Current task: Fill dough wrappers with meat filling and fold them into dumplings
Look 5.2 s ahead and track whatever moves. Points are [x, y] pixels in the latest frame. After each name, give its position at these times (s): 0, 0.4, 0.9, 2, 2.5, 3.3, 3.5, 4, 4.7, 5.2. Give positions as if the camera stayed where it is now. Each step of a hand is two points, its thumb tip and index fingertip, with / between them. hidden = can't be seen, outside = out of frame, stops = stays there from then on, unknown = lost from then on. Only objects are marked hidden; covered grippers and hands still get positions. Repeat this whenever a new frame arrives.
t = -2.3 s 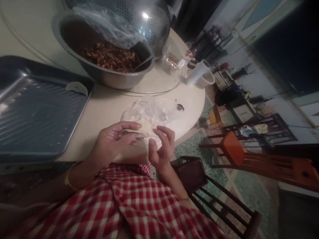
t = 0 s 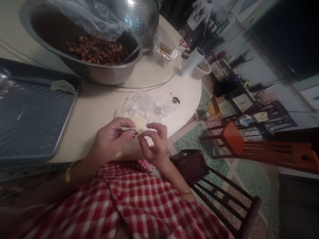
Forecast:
folded dumpling: [132, 131] [132, 132] [135, 133] [137, 134] [137, 135] [138, 133] [138, 132] [140, 135] [141, 137] [140, 138]
left hand: [134, 130]/[133, 128] [134, 130]/[135, 128] [135, 133]/[137, 132] [140, 134]/[140, 133] [141, 136]/[141, 135] [143, 133]/[140, 132] [144, 132]/[142, 131] [143, 132]/[142, 131] [144, 139]/[146, 129] [146, 140]/[146, 125]
right hand: [141, 136]/[141, 135] [138, 140]/[136, 139] [146, 133]/[146, 134] [146, 135]/[144, 135] [149, 132]/[148, 132] [147, 136]/[142, 134] [143, 138]/[143, 132] [145, 138]/[146, 130] [146, 138]/[141, 131] [143, 138]/[139, 131]

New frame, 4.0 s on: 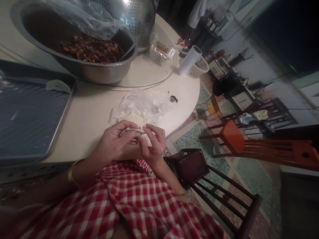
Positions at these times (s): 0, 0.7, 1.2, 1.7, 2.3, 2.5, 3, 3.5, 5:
folded dumpling: [136, 133] [136, 136] [135, 136] [136, 135] [138, 137] [137, 139] [142, 132] [139, 133] [133, 134]
left hand: [138, 131]/[137, 130] [139, 137]/[141, 127] [142, 139]/[142, 123] [137, 135]/[137, 118] [139, 139]/[139, 120] [140, 141]/[141, 119] [133, 132]/[132, 132] [132, 131]/[131, 133] [128, 137]/[128, 130]
right hand: [141, 137]/[142, 128] [142, 137]/[137, 129] [138, 136]/[134, 130] [138, 141]/[145, 121] [137, 144]/[143, 122] [138, 141]/[132, 129] [146, 132]/[142, 121] [142, 131]/[138, 120] [141, 135]/[135, 124]

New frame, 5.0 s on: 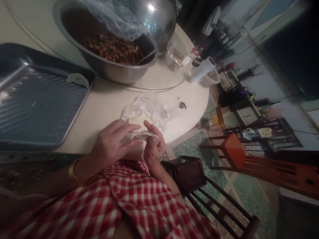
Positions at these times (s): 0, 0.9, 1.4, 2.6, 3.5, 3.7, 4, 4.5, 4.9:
folded dumpling: [145, 135] [137, 137] [100, 132] [73, 85] [71, 88] [72, 89] [72, 87] stops
left hand: [139, 138]/[140, 131] [135, 136]/[139, 134] [96, 125]/[102, 126] [69, 86]/[69, 87] [62, 90]/[52, 95] [62, 90]/[53, 94] [64, 84]/[61, 89] [60, 78]/[74, 84] [56, 80]/[64, 84]
right hand: [152, 138]/[147, 126] [145, 144]/[138, 125] [132, 137]/[124, 119] [174, 115]/[166, 104] [173, 117]/[166, 106] [173, 117]/[166, 106] [171, 117]/[165, 106] stops

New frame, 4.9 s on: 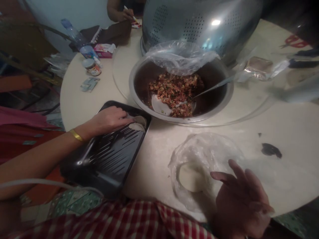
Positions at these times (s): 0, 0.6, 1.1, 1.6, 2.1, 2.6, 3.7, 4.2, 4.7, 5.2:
round dough wrapper: [192, 177] [192, 177] [192, 177] [192, 177] [192, 177] [192, 177] [198, 173] [201, 176] [191, 202] [200, 173]
left hand: [128, 121]/[132, 121] [132, 134]/[131, 135] [179, 206]/[182, 194] [178, 206]/[182, 198] [185, 186]/[183, 182] [198, 166]/[200, 159] [197, 170]/[194, 164] [196, 175]/[197, 169] [174, 144]/[202, 165] [176, 145]/[201, 154]
right hand: [262, 201]/[250, 175] [251, 195]/[248, 171] [254, 222]/[266, 205] [222, 198]/[221, 184] [227, 201]/[226, 188] [214, 186]/[209, 174] [204, 171]/[201, 165] [212, 182]/[206, 179] [221, 234]/[217, 199] [213, 160]/[215, 162]

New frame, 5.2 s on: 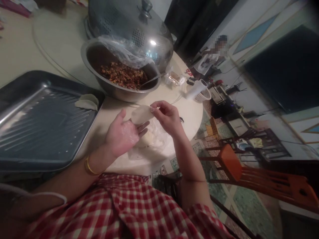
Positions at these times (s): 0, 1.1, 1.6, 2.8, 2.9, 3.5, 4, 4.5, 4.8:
round dough wrapper: [143, 115] [134, 138] [133, 123] [126, 115] [129, 119] [129, 124] [130, 126] stops
metal spoon: [151, 80] [151, 80] [151, 80] hidden hidden [137, 79] [143, 78] [141, 75] [138, 76]
left hand: [128, 109]/[145, 113] [123, 109]/[143, 113] [129, 113]/[139, 108] [121, 107]/[129, 103] [122, 110]/[132, 105] [120, 111]/[129, 109] [124, 114]/[132, 114] stops
right hand: [149, 109]/[150, 111] [138, 122]/[139, 125] [148, 104]/[145, 105] [139, 65]/[140, 70] [138, 65]/[139, 72] [139, 63]/[138, 68] [147, 66]/[147, 74] [147, 61]/[148, 70] [141, 63]/[144, 73]

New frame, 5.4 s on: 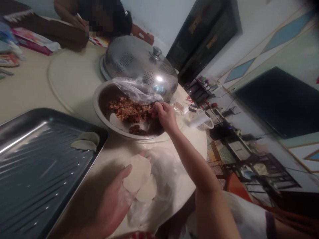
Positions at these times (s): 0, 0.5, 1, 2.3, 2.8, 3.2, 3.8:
round dough wrapper: [137, 173] [138, 173] [137, 173] hidden [131, 163] [133, 165] [134, 165]
metal spoon: [151, 116] [146, 114] [149, 116] [168, 123] [164, 186] [165, 186] [172, 155]
right hand: [155, 101]/[154, 108] [153, 108]/[148, 110] [153, 109]/[150, 112] [181, 114]/[178, 117] [183, 166]/[174, 168] [192, 171]/[181, 171] [193, 148]/[185, 145]

